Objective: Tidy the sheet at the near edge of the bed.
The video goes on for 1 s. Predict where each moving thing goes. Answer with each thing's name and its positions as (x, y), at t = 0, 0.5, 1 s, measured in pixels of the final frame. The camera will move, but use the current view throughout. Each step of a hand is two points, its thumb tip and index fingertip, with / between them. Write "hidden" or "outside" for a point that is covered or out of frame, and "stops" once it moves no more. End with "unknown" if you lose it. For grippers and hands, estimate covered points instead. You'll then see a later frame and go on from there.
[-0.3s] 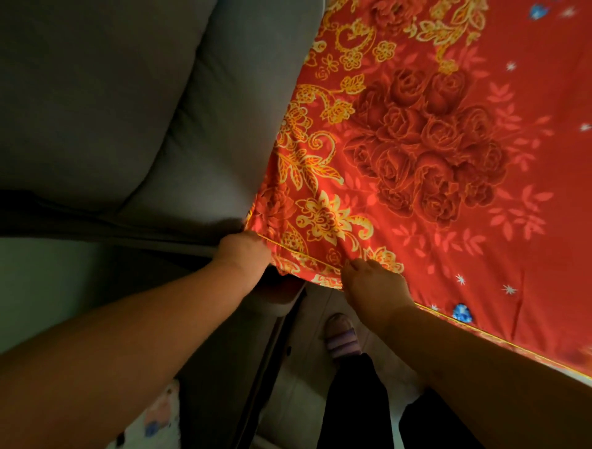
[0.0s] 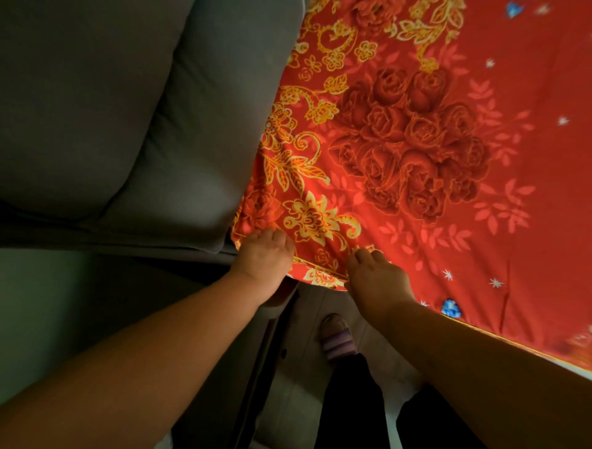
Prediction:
left hand: (271, 262)/(269, 260) (256, 269)/(263, 264) (270, 253)/(261, 229)
right hand: (355, 281)/(349, 259) (354, 280)/(342, 271) (376, 289)/(369, 272)

